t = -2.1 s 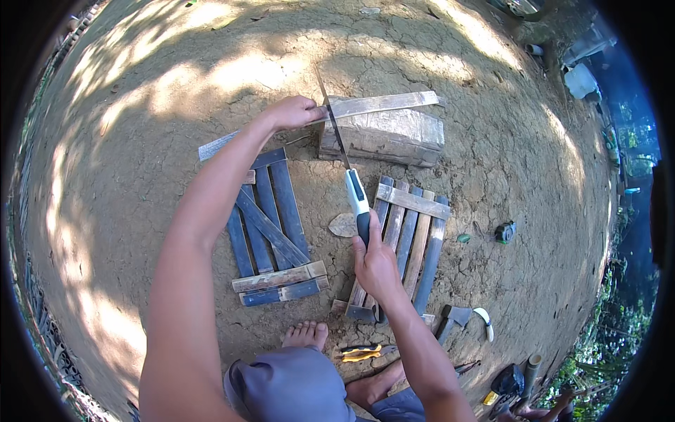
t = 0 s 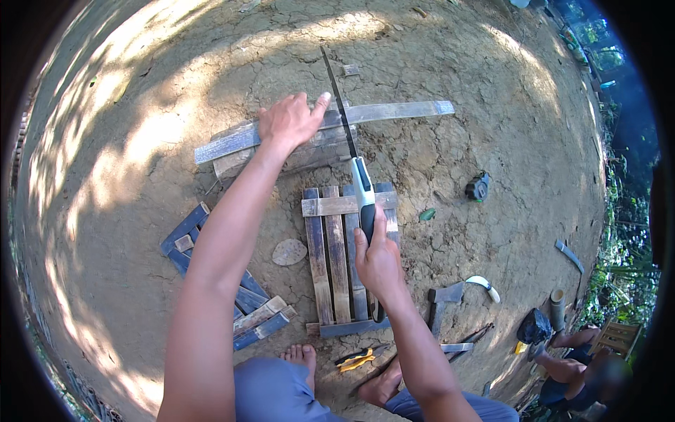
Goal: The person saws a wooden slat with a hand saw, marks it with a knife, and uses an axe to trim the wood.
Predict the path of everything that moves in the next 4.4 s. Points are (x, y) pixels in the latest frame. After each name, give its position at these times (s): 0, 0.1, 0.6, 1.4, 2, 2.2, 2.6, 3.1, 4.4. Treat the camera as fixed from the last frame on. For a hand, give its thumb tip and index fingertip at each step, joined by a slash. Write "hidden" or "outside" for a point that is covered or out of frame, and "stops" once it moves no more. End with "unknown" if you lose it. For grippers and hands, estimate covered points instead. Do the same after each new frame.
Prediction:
hand saw with white and black handle: (354, 158) (356, 160) (355, 179) (358, 185) (353, 146) (357, 164) (357, 163) (356, 175) (355, 179)
left hand: (327, 97)/(299, 105) (333, 103)/(299, 113) (330, 107)/(295, 116) (340, 110)/(297, 112) (343, 111)/(298, 113) (342, 112)/(298, 112) (341, 116)/(299, 111) (333, 120)/(299, 114) (333, 116)/(297, 113)
right hand: (361, 232)/(381, 202) (361, 237)/(381, 206) (362, 252)/(382, 219) (362, 252)/(383, 220) (359, 223)/(379, 190) (363, 235)/(382, 204) (361, 238)/(381, 205) (361, 249)/(382, 216) (359, 249)/(381, 216)

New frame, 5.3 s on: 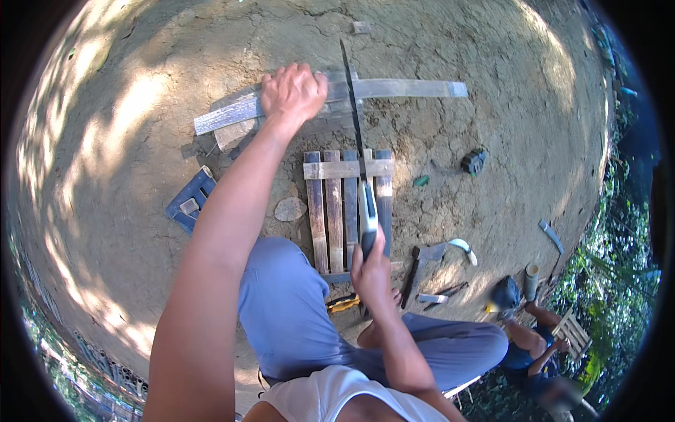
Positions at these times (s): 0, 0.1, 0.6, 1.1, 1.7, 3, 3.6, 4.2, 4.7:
hand saw with white and black handle: (364, 179) (359, 130) (362, 164) (361, 164) (365, 198) (486, 290) (489, 305) stops
grey bamboo slat with pale end: (332, 91) (336, 89) (331, 92) (329, 92) (328, 93) (295, 123) (379, 275) (346, 315) (266, 304)
left hand: (314, 75)/(299, 81) (317, 74)/(303, 81) (314, 75)/(302, 76) (315, 74)/(302, 76) (313, 76)/(301, 76) (283, 154)/(271, 135) (381, 289)/(362, 281) (334, 323)/(320, 320) (318, 280)/(311, 270)
right hand: (357, 245)/(381, 220) (357, 214)/(378, 187) (355, 233)/(376, 209) (359, 223)/(380, 197) (357, 242)/(378, 218) (470, 317)/(478, 316) (417, 278)/(426, 257) (382, 317)/(399, 293) (376, 302)/(406, 284)

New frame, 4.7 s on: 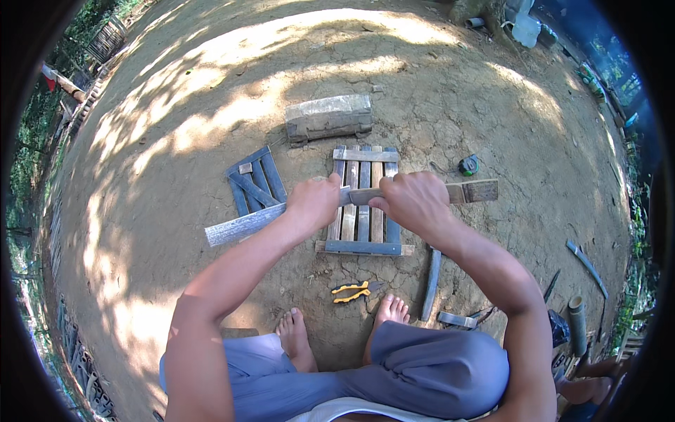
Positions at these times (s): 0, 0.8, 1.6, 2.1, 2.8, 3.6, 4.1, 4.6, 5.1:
grey bamboo slat with pale end: (276, 216) (398, 210) (369, 230) (364, 227) (364, 227) (351, 254) stops
short bamboo offcut: (426, 194) (496, 237) stops
five-slat bamboo panel: (364, 200) (364, 200) (364, 200) (364, 200) (353, 219) stops
axe with dark handle: (433, 274) (433, 274) (433, 274) (433, 274) (433, 274) (433, 274) (433, 274) (433, 274) (451, 303)
left hand: (327, 201)/(324, 183) (376, 210)/(372, 174) (320, 229)/(314, 226) (317, 239)/(315, 238) (306, 270)/(305, 267) (309, 255)/(305, 252) (309, 252)/(305, 250) (302, 245)/(299, 248) (311, 248)/(312, 244)
right hand: (374, 199)/(403, 191) (422, 213)/(424, 202) (417, 230)/(419, 224) (410, 245)/(413, 236) (401, 270)/(401, 266) (388, 251)/(392, 246) (385, 254)/(383, 245) (389, 250)/(394, 239) (442, 308)/(463, 292)

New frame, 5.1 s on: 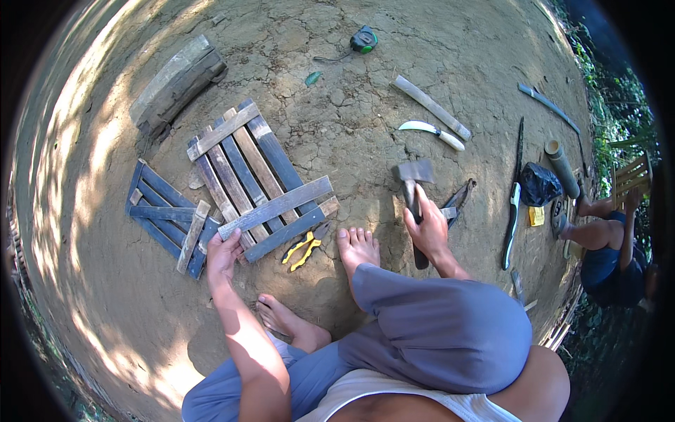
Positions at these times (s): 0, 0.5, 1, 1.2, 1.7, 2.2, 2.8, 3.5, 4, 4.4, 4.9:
grey bamboo slat with pale end: (276, 207) (274, 194) (353, 159) (354, 160) (347, 155) (347, 157) (347, 158) (349, 165) stops
five-slat bamboo panel: (252, 177) (252, 177) (343, 123) stops
axe with dark handle: (415, 206) (464, 266) (462, 263) stops
left hand: (237, 230)/(236, 224) (229, 207)/(230, 203) (318, 151)/(315, 152) (312, 154)/(302, 157) (300, 156)/(299, 154) (295, 163)/(295, 161) (291, 159)/(297, 161) (294, 166)/(299, 169) (294, 166)/(299, 169) (287, 163)/(293, 168) (302, 177)/(302, 156)
right hand: (408, 214)/(423, 186) (455, 268)/(475, 255) (397, 163)/(400, 151) (397, 165)/(399, 150) (397, 149)/(393, 141) (400, 149)/(396, 141) (405, 146)/(398, 142) (405, 153)/(400, 152) (405, 154)/(400, 152) (407, 152)/(400, 149) (406, 168)/(403, 147)

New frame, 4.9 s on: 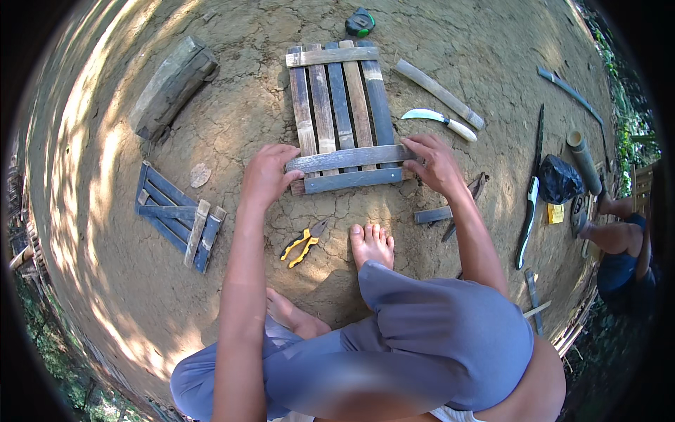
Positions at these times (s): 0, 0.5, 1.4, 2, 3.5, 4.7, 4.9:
curved knife with white handle: (443, 119) (443, 119) (443, 119) (446, 120) (432, 192) (426, 187) (425, 185)
left hand: (299, 173)/(298, 151) (303, 174)/(300, 156) (302, 175)/(297, 152) (345, 163)/(339, 152) (374, 123)/(360, 100) (380, 126)/(367, 102) (378, 125)/(367, 101)
right hand: (410, 161)/(406, 138) (404, 163)/(397, 141) (406, 162)/(400, 138) (449, 131)/(450, 114) (433, 199)/(436, 200) (426, 195)/(438, 199) (424, 193)/(436, 197)

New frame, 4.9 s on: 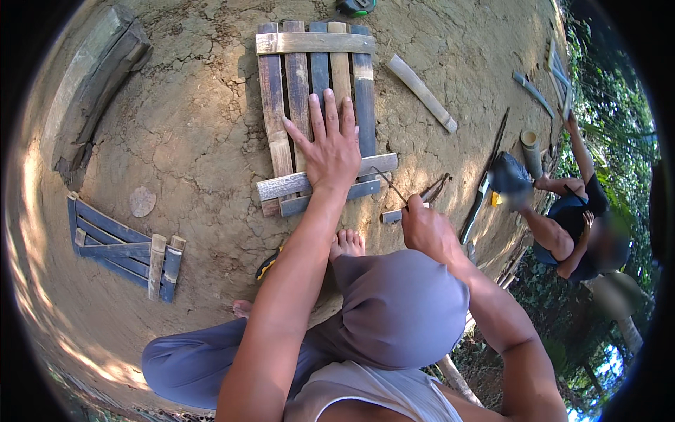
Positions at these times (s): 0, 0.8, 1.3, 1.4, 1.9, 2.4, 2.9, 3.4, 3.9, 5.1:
grey bamboo slat with pale end: (328, 176) (327, 175) (328, 173) (330, 171) (327, 160) (327, 157) (326, 156) (328, 153) (334, 152) (348, 167)
curved knife with white handle: (406, 203) (404, 198) (410, 191) (419, 184) (424, 186) (472, 201) (346, 204) (339, 196) (340, 194) (349, 197)
left hand: (355, 127)/(345, 98) (357, 128)/(346, 98) (358, 124)/(347, 95) (362, 125)/(350, 95) (362, 120)/(349, 91) (370, 119)/(350, 93) (377, 122)/(357, 92) (378, 122)/(358, 91) (381, 123)/(361, 92) (387, 131)/(366, 98)
right hand: (404, 210)/(414, 213) (406, 203)/(409, 212) (406, 195)/(410, 207) (418, 193)/(425, 196) (424, 189)/(425, 193) (466, 209)/(466, 204) (360, 209)/(360, 194) (350, 201)/(354, 185) (353, 200)/(356, 187) (364, 204)/(370, 195)

